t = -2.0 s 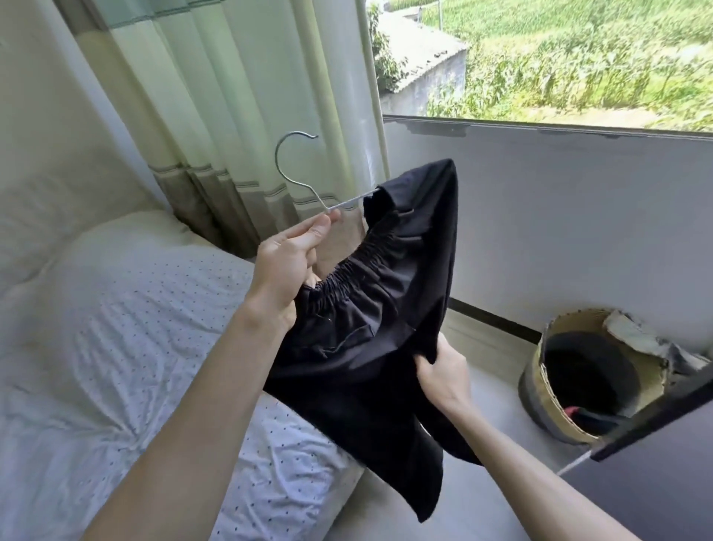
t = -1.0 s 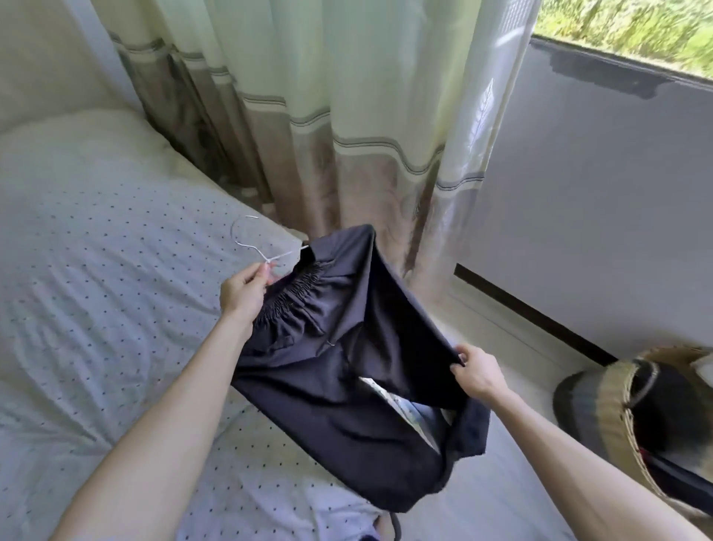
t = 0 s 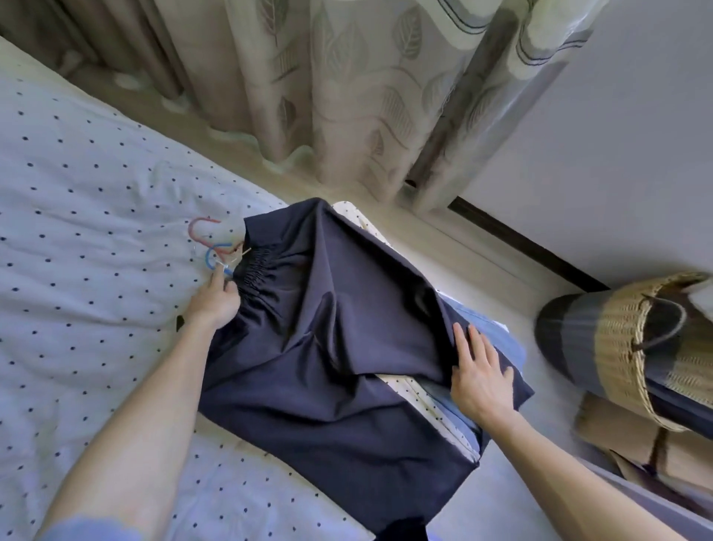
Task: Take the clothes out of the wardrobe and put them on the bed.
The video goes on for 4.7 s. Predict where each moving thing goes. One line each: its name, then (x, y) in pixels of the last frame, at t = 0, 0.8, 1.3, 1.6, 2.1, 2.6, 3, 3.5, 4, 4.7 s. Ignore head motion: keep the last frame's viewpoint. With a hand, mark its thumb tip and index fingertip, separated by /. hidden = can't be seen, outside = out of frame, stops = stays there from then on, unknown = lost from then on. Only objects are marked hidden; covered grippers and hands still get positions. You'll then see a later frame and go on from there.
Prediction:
black trousers on a wire hanger: (340, 357) (366, 348) stops
left hand: (227, 284)/(217, 264) (593, 497)/(580, 435) outside unknown
right hand: (460, 370)/(461, 325) outside outside unknown

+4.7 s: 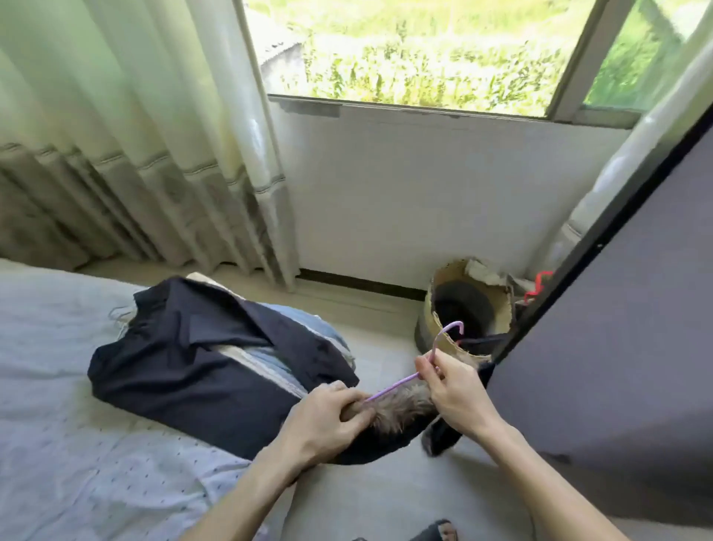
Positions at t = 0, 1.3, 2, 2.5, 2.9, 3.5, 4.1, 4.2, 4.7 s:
black fur-collared top on a pink hanger: (384, 437) outside outside outside outside outside outside outside outside
left hand: (374, 410)/(377, 395) (59, 515)/(77, 529) outside outside outside outside outside outside (91, 470)/(92, 452)
right hand: (418, 358)/(428, 381) (201, 384)/(213, 422) (64, 481)/(92, 477) (64, 490)/(88, 453) (102, 503)/(119, 451) outside/(165, 510) (168, 509)/(175, 502) (175, 511)/(181, 498) (171, 423)/(172, 410)

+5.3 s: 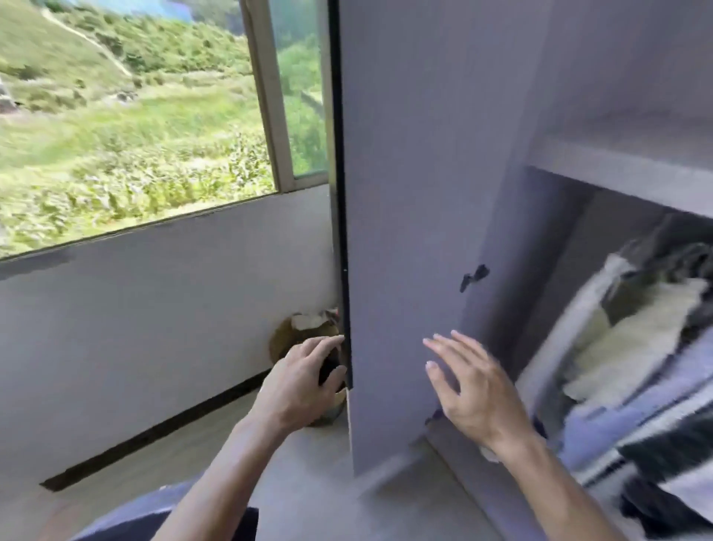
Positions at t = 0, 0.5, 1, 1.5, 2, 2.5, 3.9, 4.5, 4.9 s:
white skirt on a blue hanger: (557, 351) (557, 351) (557, 351) (604, 336) (606, 334) (598, 312) (339, 500) outside hidden
left hand: (340, 367)/(342, 333) (518, 300)/(531, 274) (624, 280)/(622, 265) (664, 275)/(649, 265) (662, 249)/(658, 254) (635, 223)/(635, 228) (274, 517)/(273, 508) unknown
right hand: (432, 365)/(427, 345) (642, 361)/(646, 342) outside outside outside outside (270, 410)/(295, 419) unknown

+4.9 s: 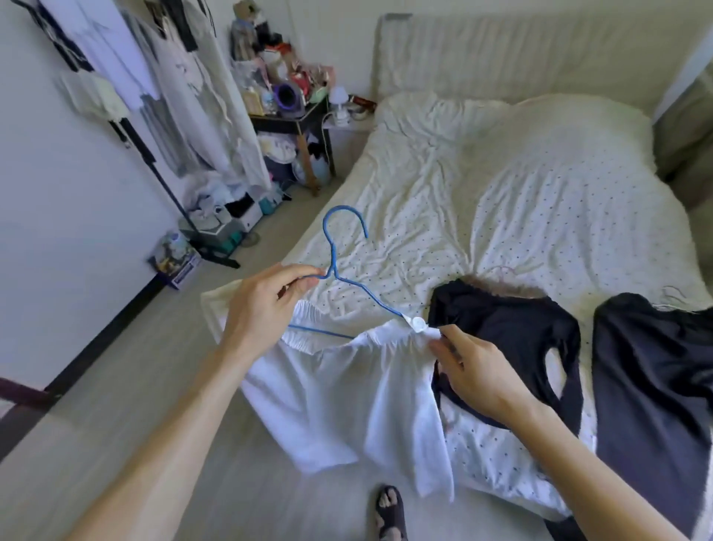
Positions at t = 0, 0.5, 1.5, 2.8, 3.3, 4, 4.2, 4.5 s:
white skirt on a blue hanger: (351, 402) (259, 306) (325, 249) (336, 292) hidden hidden hidden hidden
left hand: (314, 280)/(318, 270) (272, 188)/(276, 184) (343, 186)/(349, 188) (373, 284)/(379, 281) (668, 452)/(712, 449) unknown
right hand: (431, 342)/(435, 349) (369, 250)/(370, 263) (386, 228)/(397, 222) (405, 307)/(413, 307) outside unknown

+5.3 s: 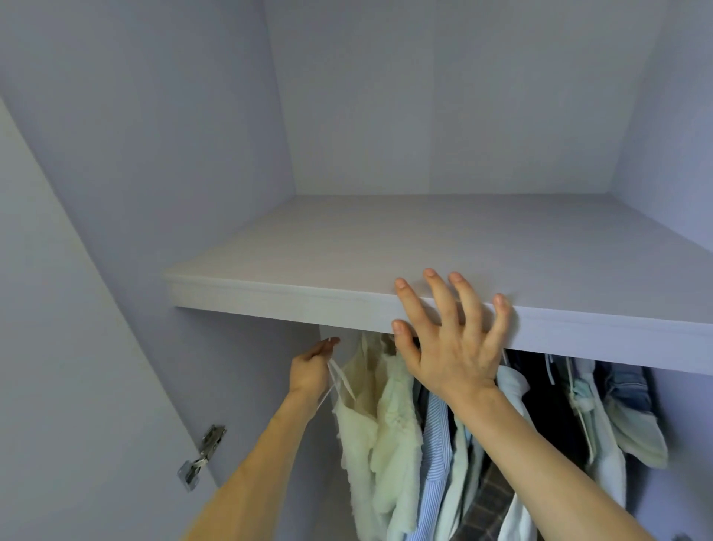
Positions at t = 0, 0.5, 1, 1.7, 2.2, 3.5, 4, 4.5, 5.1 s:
white camisole on a wire hanger: (356, 457) (317, 503) outside hidden hidden hidden hidden hidden hidden
left hand: (329, 349)/(340, 340) (239, 427)/(255, 421) outside unknown
right hand: (403, 313)/(410, 273) (410, 312)/(421, 270) outside/(198, 483) unknown

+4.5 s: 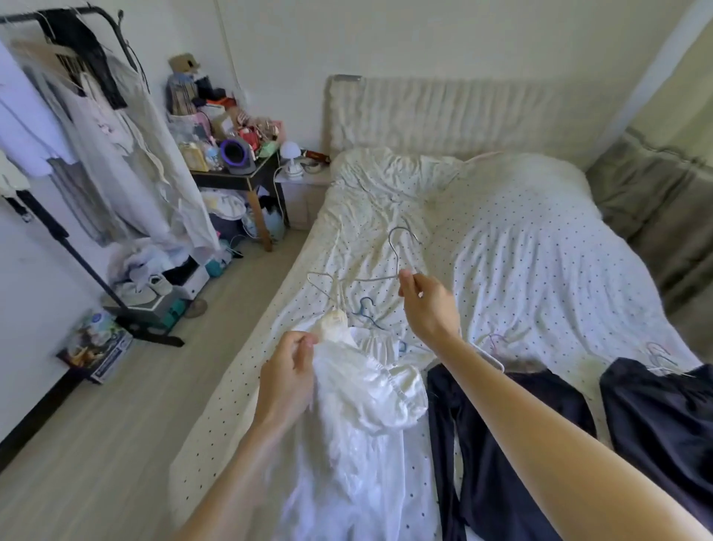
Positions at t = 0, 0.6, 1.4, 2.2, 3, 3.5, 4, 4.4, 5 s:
white camisole on a wire hanger: (351, 424) (310, 333) (354, 342) (354, 340) (357, 349) (356, 345) (351, 351) (332, 366) (332, 366)
left hand: (307, 338)/(317, 342) (313, 314)/(306, 296) (323, 307)/(317, 318) (325, 310)/(325, 313) (329, 319)/(330, 320) (330, 313)/(331, 311) (350, 407)/(330, 375) (312, 396)/(312, 383) (527, 376)/(535, 352)
right hand: (406, 270)/(402, 300) (358, 297)/(359, 314) (393, 332)/(394, 338) (387, 320)/(382, 319) (384, 332)/(383, 332) (390, 338)/(396, 332) (362, 391)/(390, 384) (347, 405)/(358, 393) (608, 446)/(614, 424)

